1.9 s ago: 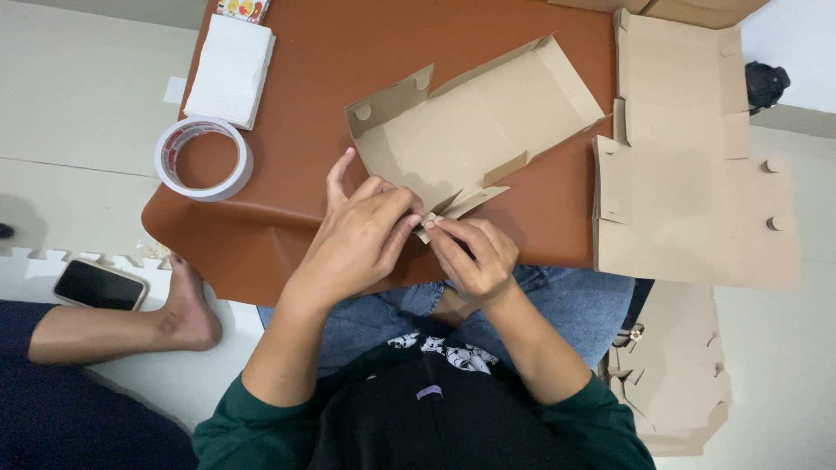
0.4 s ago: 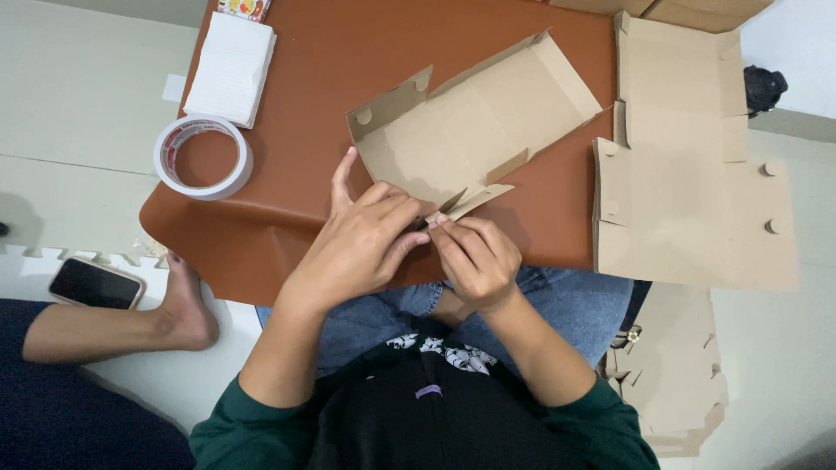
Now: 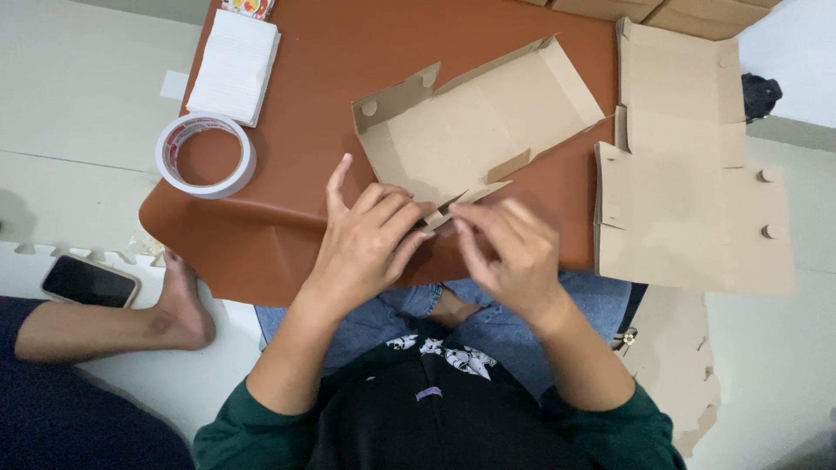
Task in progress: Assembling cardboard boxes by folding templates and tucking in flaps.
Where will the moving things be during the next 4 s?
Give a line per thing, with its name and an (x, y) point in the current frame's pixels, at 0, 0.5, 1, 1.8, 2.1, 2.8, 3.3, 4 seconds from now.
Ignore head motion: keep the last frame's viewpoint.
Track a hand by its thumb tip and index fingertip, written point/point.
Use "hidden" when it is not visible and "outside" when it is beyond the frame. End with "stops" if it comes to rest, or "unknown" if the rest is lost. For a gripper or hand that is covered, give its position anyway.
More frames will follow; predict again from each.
brown cardboard clamshell box: (473, 131) (471, 119) (476, 124) (457, 129) (436, 129) stops
left hand: (427, 228)/(428, 209) (418, 214)/(420, 207) (425, 208)/(415, 210) (441, 196)/(435, 202) (436, 184)/(434, 196) (447, 208)/(446, 216) (446, 202)/(442, 214) (443, 194)/(436, 206)
right hand: (462, 218)/(455, 211) (435, 199)/(439, 205) (437, 202)/(432, 209) (503, 179)/(508, 174) (462, 187)/(459, 184) (459, 183)/(454, 184) (457, 181)/(453, 182) (462, 176)/(456, 186)

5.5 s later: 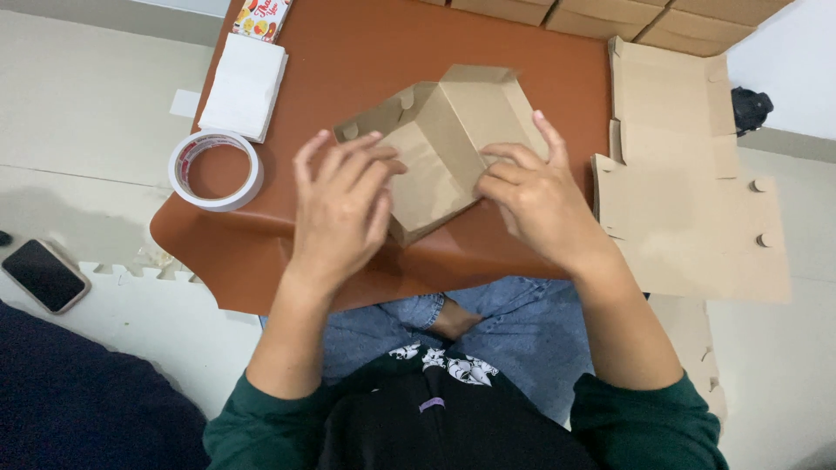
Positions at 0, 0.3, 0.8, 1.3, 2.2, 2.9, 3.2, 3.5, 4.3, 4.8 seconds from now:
brown cardboard clamshell box: (441, 150) (458, 141) (459, 159) (466, 165) (477, 167) (474, 163) (469, 162) (470, 164) (463, 154) (471, 163)
left hand: (384, 183)/(402, 175) (380, 229)/(405, 219) (427, 202)/(427, 200) (452, 214)/(448, 210) (473, 218)/(464, 218) (477, 239)/(479, 212) (461, 239)/(464, 214) (465, 235)/(467, 221) (476, 208)/(468, 206) (368, 232)/(365, 228)
right hand: (485, 190)/(483, 193) (548, 153)/(512, 131) (459, 233)/(458, 233) (477, 238)/(473, 234) (491, 235)/(490, 253) (490, 231)/(496, 235) (488, 231)/(499, 224) (490, 233)/(493, 218) (495, 228)/(485, 220) (499, 212)/(500, 215)

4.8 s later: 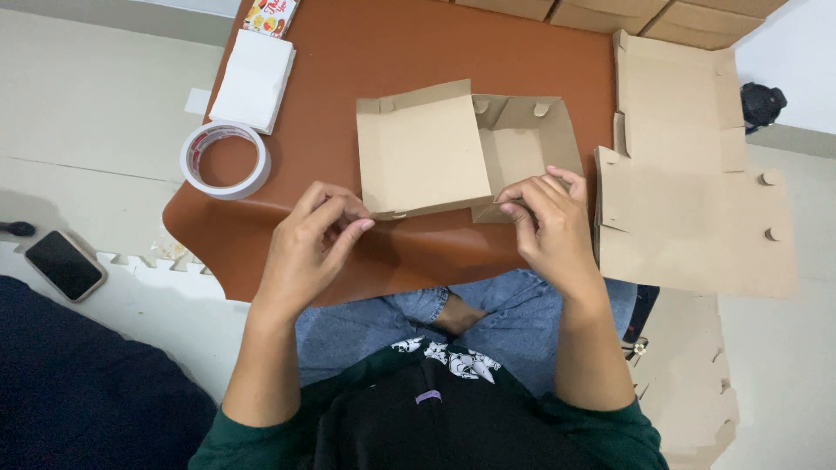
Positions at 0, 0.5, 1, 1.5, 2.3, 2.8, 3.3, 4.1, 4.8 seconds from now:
brown cardboard clamshell box: (470, 154) (475, 147) (475, 150) (475, 150) (478, 147) (477, 140) (473, 150) (500, 183) (514, 170)
left hand: (370, 223)/(366, 219) (388, 215)/(388, 212) (397, 214)/(397, 217) (408, 219)/(411, 218) (409, 232)/(408, 221) (424, 234)/(411, 226) (424, 227)/(419, 218) (475, 271)/(468, 264) (529, 265)/(526, 265)
right hand: (500, 204)/(500, 207) (429, 214)/(429, 218) (421, 222)/(423, 236) (422, 212)/(425, 226) (445, 211)/(434, 210) (445, 208)/(440, 216) (436, 235)/(433, 227) (620, 210)/(593, 219) (551, 263)/(546, 248)

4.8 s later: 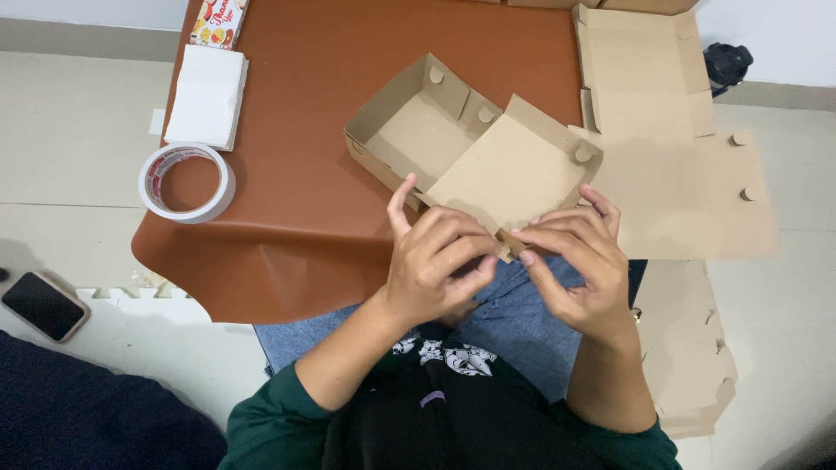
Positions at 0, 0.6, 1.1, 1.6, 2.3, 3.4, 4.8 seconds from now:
brown cardboard clamshell box: (473, 157) (472, 157) (470, 153) (470, 148) (466, 142) (421, 105) (414, 102)
left hand: (498, 250)/(495, 251) (498, 252)/(492, 265) (497, 252)/(492, 265) (500, 244)/(497, 251) (511, 238)/(508, 233) (401, 204)/(415, 192) (170, 187)/(156, 160)
right hand: (520, 247)/(513, 232) (521, 250)/(514, 241) (524, 250)/(508, 232) (522, 241)/(507, 232) (537, 221)/(515, 224) (502, 106)/(505, 43) (233, 144)/(227, 142)

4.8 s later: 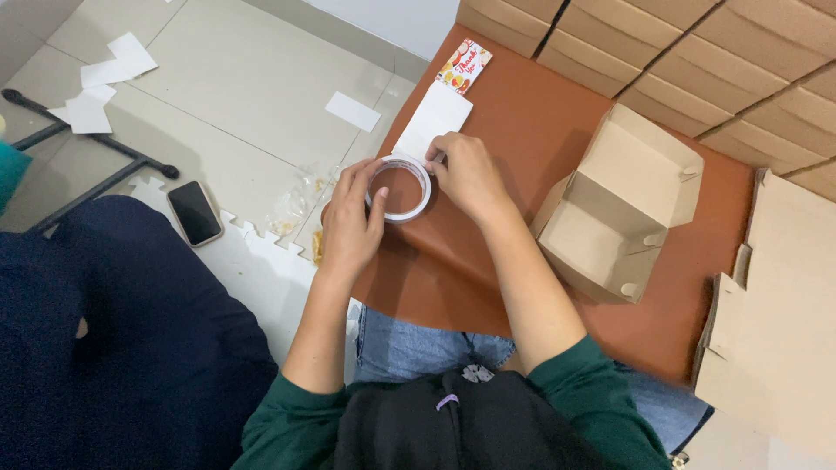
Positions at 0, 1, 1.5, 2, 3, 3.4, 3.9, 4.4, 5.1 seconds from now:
brown cardboard clamshell box: (619, 204) (619, 204) (619, 204) (619, 204) (618, 216) (605, 256) (604, 259) (598, 258) (625, 156)
white paper napkin: (432, 124) (604, 237) (628, 225) (586, 260) (575, 256) hidden hidden hidden hidden
left hand: (384, 191)/(381, 163) (529, 225)/(507, 172) (578, 208)/(564, 199) (540, 227)/(569, 210) (552, 184)/(558, 176) (534, 216)/(580, 190) (528, 285)/(556, 259) (530, 280)/(540, 258) (537, 185)/(547, 133)
right hand: (434, 168)/(432, 165) (623, 261)/(618, 260) (667, 277)/(657, 258) (595, 265)/(603, 280) (675, 243)/(690, 204) (665, 289)/(664, 252) (625, 322)/(634, 291) (617, 317)/(629, 301) (648, 234)/(670, 206)

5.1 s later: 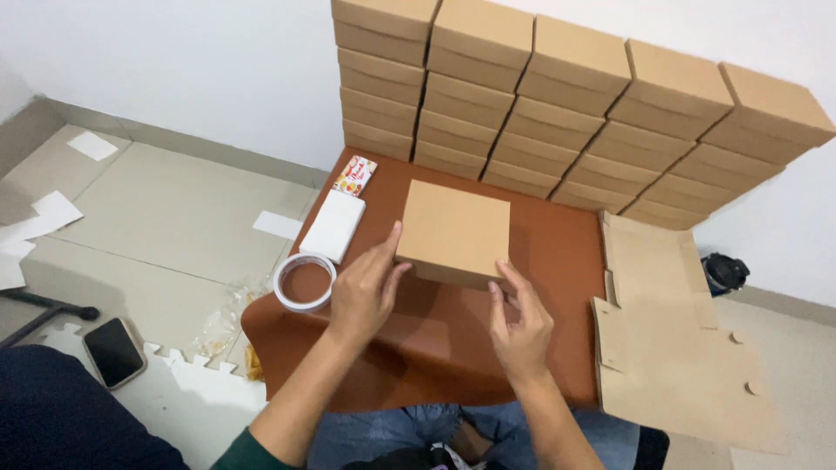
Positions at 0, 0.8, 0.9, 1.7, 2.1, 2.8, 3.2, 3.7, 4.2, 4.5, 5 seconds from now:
brown cardboard clamshell box: (453, 232) outside outside outside outside hidden hidden hidden hidden hidden hidden
flat brown cardboard box template: (664, 326) (664, 326) (664, 326) (664, 326) (664, 326) (664, 326) (664, 326) (777, 435) (775, 428) (775, 426) (835, 427)
left hand: (403, 264)/(397, 225) outside outside (347, 32)/outside (454, 362)/(460, 331) (511, 387)/(496, 341) (554, 415)/(565, 404) (641, 440)/(655, 422) (661, 451)/(651, 429) (677, 441)/(670, 434) (720, 406)/(727, 400)
right hand: (496, 286)/(502, 262) (436, 9)/outside (437, 2)/outside (429, 100)/(433, 53) (523, 368)/(523, 340) (525, 413)/(531, 372) outside/(607, 448) outside outside outside/(734, 467) outside

